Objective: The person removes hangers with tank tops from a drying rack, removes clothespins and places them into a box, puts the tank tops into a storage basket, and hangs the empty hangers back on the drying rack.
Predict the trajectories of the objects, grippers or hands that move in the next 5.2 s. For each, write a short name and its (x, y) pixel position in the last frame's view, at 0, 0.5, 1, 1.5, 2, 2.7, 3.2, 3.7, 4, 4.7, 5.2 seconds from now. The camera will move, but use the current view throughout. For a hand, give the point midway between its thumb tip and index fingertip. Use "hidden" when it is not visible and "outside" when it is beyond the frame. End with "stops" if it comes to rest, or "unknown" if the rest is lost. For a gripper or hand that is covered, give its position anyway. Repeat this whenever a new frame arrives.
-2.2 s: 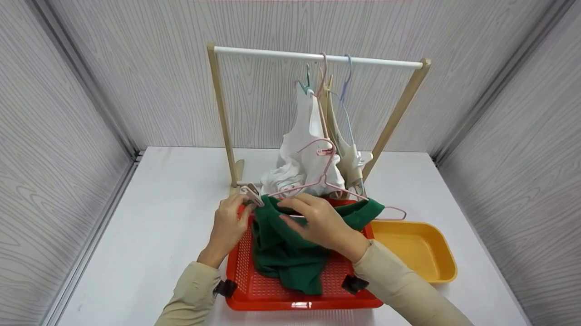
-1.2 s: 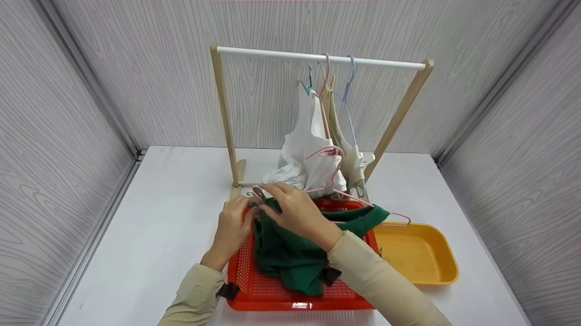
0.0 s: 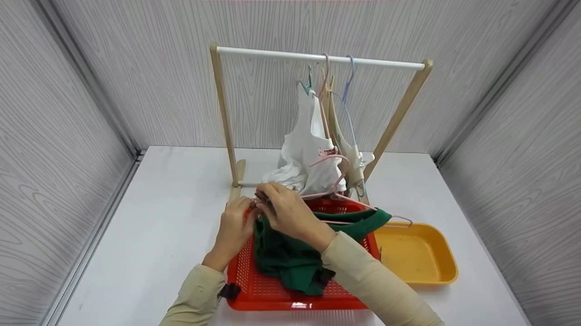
green tank top: (293, 252) (292, 252) (293, 253) (294, 257) (294, 259) (294, 248) (298, 243) (302, 240) stops
pink wire hanger: (332, 197) (332, 195) (327, 192) (327, 191) (325, 190) (322, 188) (321, 186) stops
beige clothespin: (260, 197) (258, 200) (254, 208) (259, 225) (272, 230) (300, 226) (318, 227) (337, 230) (346, 232) (371, 230) (382, 237)
right hand: (253, 193) (252, 196) (249, 205) (252, 219) (265, 226) (294, 223) (312, 223) (331, 226) (340, 229) (365, 228) (376, 230)

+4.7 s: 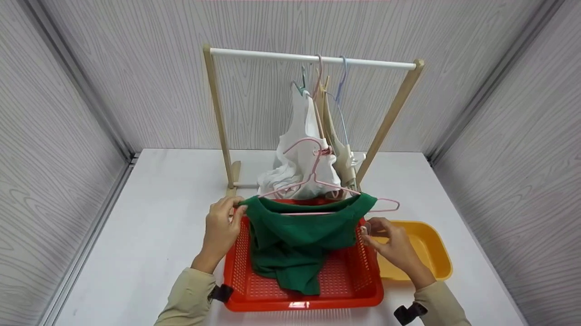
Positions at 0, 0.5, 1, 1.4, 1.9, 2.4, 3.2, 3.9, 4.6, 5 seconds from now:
beige clothespin: (366, 228) (377, 235) (384, 241) (386, 248) (388, 259) (391, 263) stops
right hand: (360, 226) (371, 229) (378, 234) (381, 241) (385, 251) (389, 251) (388, 230) (398, 208) (371, 205) (369, 209)

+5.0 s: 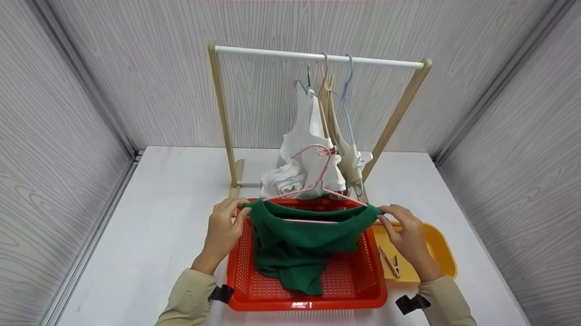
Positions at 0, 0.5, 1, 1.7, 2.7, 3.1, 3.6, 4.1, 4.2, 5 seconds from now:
green tank top: (303, 242) (303, 242) (303, 243) (301, 244) (303, 240) (304, 241) (298, 247) (298, 252) stops
pink wire hanger: (320, 191) (316, 191) (304, 195) (299, 201) (288, 195) (289, 194) (294, 198) (299, 206) stops
left hand: (247, 201) (247, 200) (256, 198) (261, 199) (253, 197) (255, 198) (260, 201) (265, 205) stops
right hand: (373, 210) (372, 209) (364, 208) (358, 213) (388, 209) (383, 218) (357, 243) (347, 256) (350, 250) (369, 226)

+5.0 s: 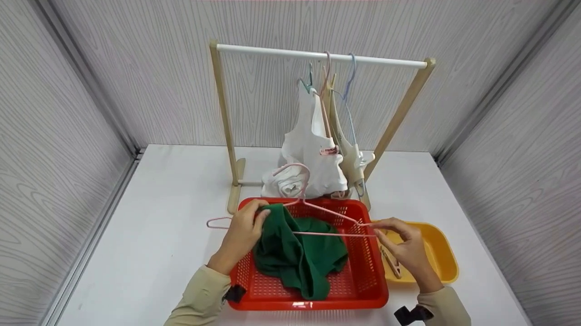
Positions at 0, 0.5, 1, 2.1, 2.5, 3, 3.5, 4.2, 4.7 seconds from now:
pink wire hanger: (302, 206) (305, 205) (303, 206) (318, 205) (329, 205) (346, 204) (351, 195) (368, 169) (418, 150)
left hand: (267, 205) (269, 205) (267, 205) (258, 202) (253, 201) (244, 203) (242, 207) (266, 244) (268, 243)
right hand: (371, 226) (368, 223) (367, 224) (390, 222) (403, 223) (419, 223) (428, 220) (433, 212) (460, 210)

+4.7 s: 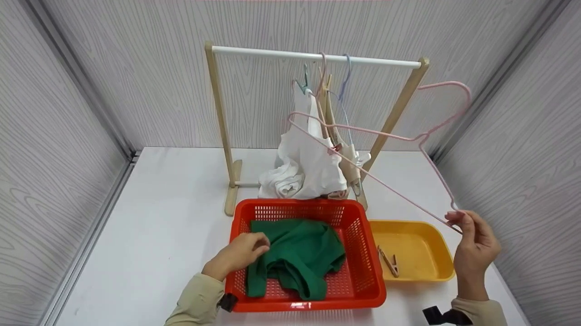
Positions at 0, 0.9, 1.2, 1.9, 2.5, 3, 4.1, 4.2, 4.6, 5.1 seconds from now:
pink wire hanger: (413, 149) (445, 134) (423, 129) (400, 110) (392, 113) stops
right hand: (455, 208) (471, 209) (458, 202) (431, 172) (419, 170) (416, 172) (388, 170) (381, 170) (351, 172) (333, 166)

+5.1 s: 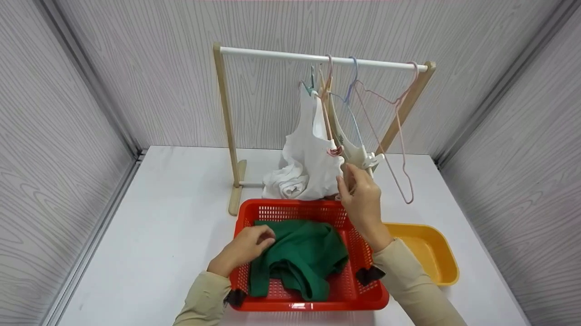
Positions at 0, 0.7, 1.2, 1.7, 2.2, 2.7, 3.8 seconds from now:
white tank top: (309, 156) (309, 156) (309, 155) (307, 155) (306, 153) (302, 155) (295, 165)
pink wire hanger: (324, 100) (324, 100) (324, 99) (320, 102) (325, 96) (328, 95) (330, 119)
teal clothespin: (311, 84) (311, 84) (301, 85) (292, 87) (294, 82) (296, 79) (289, 100)
pink clothespin: (335, 152) (335, 152) (350, 149) (352, 152) (357, 151) (364, 152) (374, 173)
left hand: (271, 236) (268, 236) (268, 236) (269, 236) (269, 235) (266, 228) (244, 185)
right hand: (338, 167) (338, 159) (349, 160) (349, 160) (354, 160) (361, 160) (369, 179)

